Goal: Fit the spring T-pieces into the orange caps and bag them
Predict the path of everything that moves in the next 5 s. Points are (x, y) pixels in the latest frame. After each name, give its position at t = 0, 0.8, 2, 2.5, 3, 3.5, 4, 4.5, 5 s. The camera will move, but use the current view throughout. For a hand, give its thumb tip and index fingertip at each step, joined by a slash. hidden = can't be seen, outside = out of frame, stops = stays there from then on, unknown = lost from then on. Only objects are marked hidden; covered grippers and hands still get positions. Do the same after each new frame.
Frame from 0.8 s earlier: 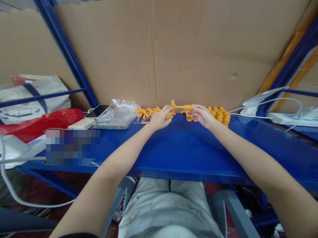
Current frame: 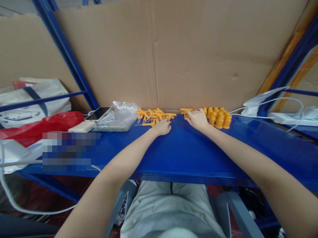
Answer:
orange T-piece with metal spiral: (169, 116) (171, 123) (173, 124) (171, 125) (173, 126) (174, 127) (177, 126) stops
orange bell-shaped cap: (212, 121) (212, 121) (207, 124) (200, 126) (197, 126) (195, 126) (191, 124) (199, 119) (197, 118)
left hand: (170, 126)/(171, 124) (168, 115)/(169, 112) (173, 112)/(171, 114) (173, 110)/(170, 113) (180, 116)/(174, 124) (183, 120)/(175, 129) (181, 130)/(176, 131) (180, 130)/(174, 130) (179, 129)/(174, 129)
right hand: (185, 118)/(185, 114) (186, 119)/(187, 116) (208, 118)/(209, 118) (201, 120)/(199, 121) (198, 123)/(195, 120) (195, 124)/(193, 120) (190, 127)/(190, 124) (197, 122)/(194, 117) (197, 121)/(192, 116)

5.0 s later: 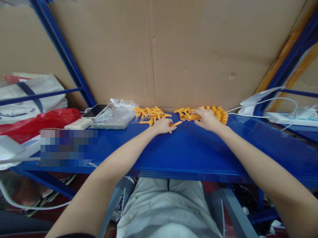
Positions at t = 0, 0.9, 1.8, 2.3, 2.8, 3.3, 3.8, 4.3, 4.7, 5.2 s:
orange T-piece with metal spiral: (176, 124) (175, 118) (175, 117) (174, 117) (174, 117) (174, 117) (191, 106) (191, 110) (186, 108) hidden
orange bell-shaped cap: (194, 117) (188, 119) (186, 118) (186, 118) (186, 117) (186, 117) (201, 109) (196, 115) (192, 114) hidden
left hand: (176, 127)/(172, 127) (174, 119)/(174, 116) (174, 119)/(174, 116) (175, 119)/(173, 117) (174, 118)/(172, 116) (175, 119)/(172, 116) (167, 120)/(168, 117) (169, 122)/(169, 121) (169, 124)/(168, 124) (170, 124)/(169, 125)
right hand: (194, 120)/(189, 115) (187, 121)/(183, 116) (189, 117)/(187, 115) (188, 116)/(186, 116) (187, 119)/(186, 117) (187, 115)/(188, 119) (196, 111)/(198, 106) (194, 117)/(194, 114) (188, 115)/(189, 112) (177, 116)/(176, 114)

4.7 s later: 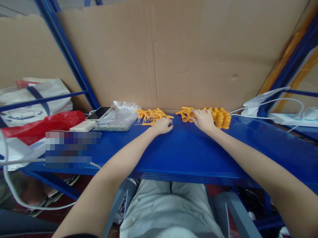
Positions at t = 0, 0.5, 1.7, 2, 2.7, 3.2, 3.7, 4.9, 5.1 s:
orange T-piece with metal spiral: hidden hidden hidden hidden (167, 118) (169, 117) (175, 127) stops
orange bell-shaped cap: (219, 123) (219, 123) (217, 125) (214, 126) (205, 126) (204, 126) (204, 126) (201, 125) (197, 124)
left hand: (171, 126)/(170, 126) (172, 126)/(171, 126) (172, 126)/(171, 127) (171, 126)/(171, 128) (165, 125)/(163, 123) (167, 124)/(169, 124) (176, 130)/(178, 129) (171, 128)/(170, 127) (171, 128)/(170, 127)
right hand: (190, 117)/(191, 113) (179, 117)/(178, 116) (211, 119)/(215, 117) (208, 126)/(210, 125) (202, 127)/(200, 126) (202, 126)/(199, 127) (202, 127)/(199, 127) (199, 127)/(195, 121) (194, 128)/(193, 124)

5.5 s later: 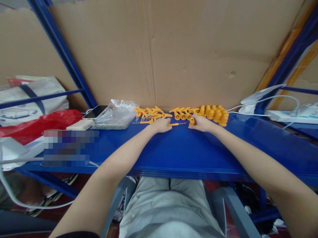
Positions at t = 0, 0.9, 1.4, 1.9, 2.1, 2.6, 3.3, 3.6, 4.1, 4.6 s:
orange T-piece with metal spiral: (174, 124) (174, 125) (175, 121) (174, 120) (174, 119) stops
orange bell-shaped cap: (192, 122) (189, 123) (188, 120) (188, 119) (187, 118) (186, 118) stops
left hand: (169, 126)/(169, 124) (170, 126)/(169, 125) (175, 122)/(173, 120) (175, 121)/(172, 117) (174, 120)/(172, 116) stops
right hand: (190, 126)/(189, 121) (190, 125)/(188, 121) (187, 122)/(185, 117) (185, 121)/(185, 115) (185, 119)/(185, 116) (188, 120)/(188, 115) (187, 115)/(187, 117) (187, 118)/(188, 116) (187, 114)/(188, 119) (186, 115)/(188, 120)

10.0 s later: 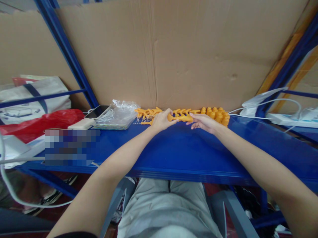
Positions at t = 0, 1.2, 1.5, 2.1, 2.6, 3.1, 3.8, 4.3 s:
orange T-piece with metal spiral: (174, 118) (186, 107) (184, 105) (181, 111) hidden hidden hidden hidden
orange bell-shaped cap: (187, 118) (198, 109) (194, 108) (187, 113) hidden hidden hidden hidden
orange T-piece with metal spiral: (145, 124) hidden hidden hidden (151, 116) (155, 111) (153, 108) (154, 111)
left hand: (177, 119)/(171, 115) (165, 118)/(164, 114) (152, 123)/(154, 122) (150, 125)/(155, 123) (150, 120)/(156, 115) (155, 115)/(158, 107) (155, 112)/(156, 104) (156, 114)/(157, 107)
right hand: (187, 112)/(186, 118) (198, 104)/(200, 108) (186, 109)/(191, 106) (179, 117)/(181, 114) (187, 115)/(184, 107) (210, 119)/(209, 116) (182, 125)/(179, 118) (182, 125)/(178, 121)

